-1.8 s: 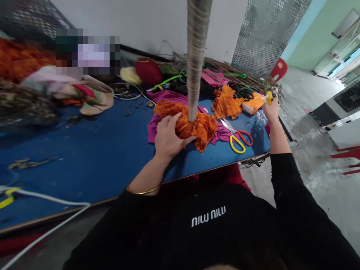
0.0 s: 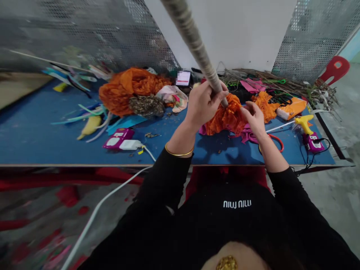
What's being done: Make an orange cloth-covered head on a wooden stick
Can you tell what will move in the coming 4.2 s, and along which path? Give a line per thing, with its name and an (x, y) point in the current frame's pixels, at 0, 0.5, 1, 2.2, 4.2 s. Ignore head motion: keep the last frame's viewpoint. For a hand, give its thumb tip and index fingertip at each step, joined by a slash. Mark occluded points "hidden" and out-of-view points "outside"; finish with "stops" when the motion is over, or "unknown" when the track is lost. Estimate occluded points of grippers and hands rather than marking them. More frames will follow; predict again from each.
wooden stick with orange cloth-covered head: (220, 94) (226, 92) (223, 93) (239, 69) (239, 75)
left hand: (227, 91)/(226, 92) (235, 92)/(233, 94) (229, 96)/(226, 92) (222, 82)/(221, 89) (252, 45)/(246, 41)
right hand: (238, 108)/(242, 103) (256, 102)/(253, 98) (251, 94)/(250, 92) (272, 42)/(293, 5) (289, 24)/outside

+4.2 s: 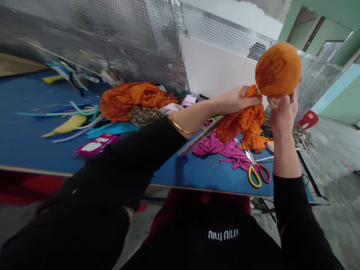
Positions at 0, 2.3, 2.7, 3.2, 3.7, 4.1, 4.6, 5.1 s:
wooden stick with orange cloth-covered head: (243, 116) (195, 88) (201, 100) (215, 108) (229, 102) (225, 102) (214, 95) (197, 74)
right hand: (279, 100)/(280, 77) (188, 120)/(189, 123) (236, 60)/(227, 60) (198, 38)/(206, 53) (232, 41)/(237, 67) (225, 43)/(233, 64) (205, 24)/(220, 60) (187, 65)/(189, 64)

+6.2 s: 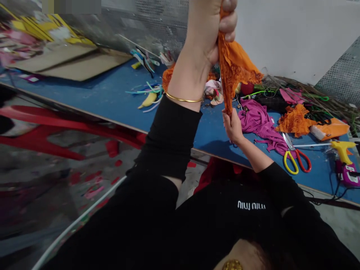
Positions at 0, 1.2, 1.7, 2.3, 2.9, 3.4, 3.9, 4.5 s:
wooden stick with orange cloth-covered head: (231, 67) (232, 66) (233, 74) (229, 74) (230, 58) (225, 57) (243, 42) (261, 47)
left hand: outside outside outside outside outside/(242, 16) (217, 19)/(236, 51) (240, 47)/(249, 59) (259, 61)/(260, 66)
right hand: (224, 112)/(221, 111) (228, 112)/(235, 124) (247, 75)/(240, 67) (267, 87)/(266, 74) (219, 80)/(226, 83) (221, 102)/(225, 102) unknown

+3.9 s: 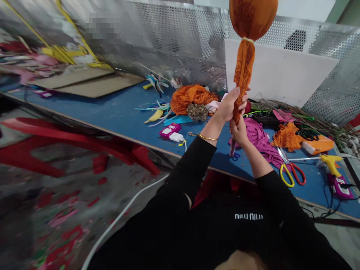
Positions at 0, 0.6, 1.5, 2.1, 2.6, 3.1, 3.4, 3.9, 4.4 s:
wooden stick with orange cloth-covered head: (242, 79) (255, 82) (245, 82) (243, 83) (243, 81) (244, 86) (250, 88) (251, 85) (258, 89)
left hand: (240, 82)/(247, 89) (254, 91)/(255, 94) unknown

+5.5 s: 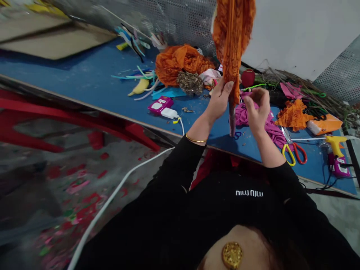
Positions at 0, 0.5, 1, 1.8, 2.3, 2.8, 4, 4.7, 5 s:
wooden stick with orange cloth-covered head: (233, 49) (234, 52) (233, 57) (247, 42) (238, 36) (240, 34) (263, 27) (275, 57) (272, 80)
right hand: (241, 93)/(245, 86) (232, 100)/(231, 107) (248, 96)/(244, 106) (229, 105)/(231, 111) (227, 103)/(226, 107) (251, 106)/(249, 111) (254, 75)/(256, 73) (273, 70)/(255, 76) (251, 101)/(253, 104)

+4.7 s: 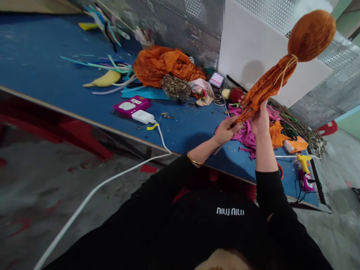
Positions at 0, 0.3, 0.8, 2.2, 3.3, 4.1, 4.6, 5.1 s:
wooden stick with orange cloth-covered head: (264, 89) (260, 104) (242, 118) (270, 136) (264, 138) (264, 144) (260, 144) (261, 138)
left hand: (244, 126)/(244, 123) (235, 132)/(240, 124) (230, 138)/(230, 131) (230, 137)/(237, 130) (249, 126)/(242, 127) (255, 137)/(248, 138) (271, 125)/(270, 121) (280, 142)/(280, 136)
right hand: (263, 99)/(246, 99) (240, 120)/(241, 122) (248, 135)/(246, 134) (305, 125)/(299, 125) (306, 136)/(291, 140) (298, 133)/(285, 139) (278, 126)/(273, 130) (264, 132)/(265, 129)

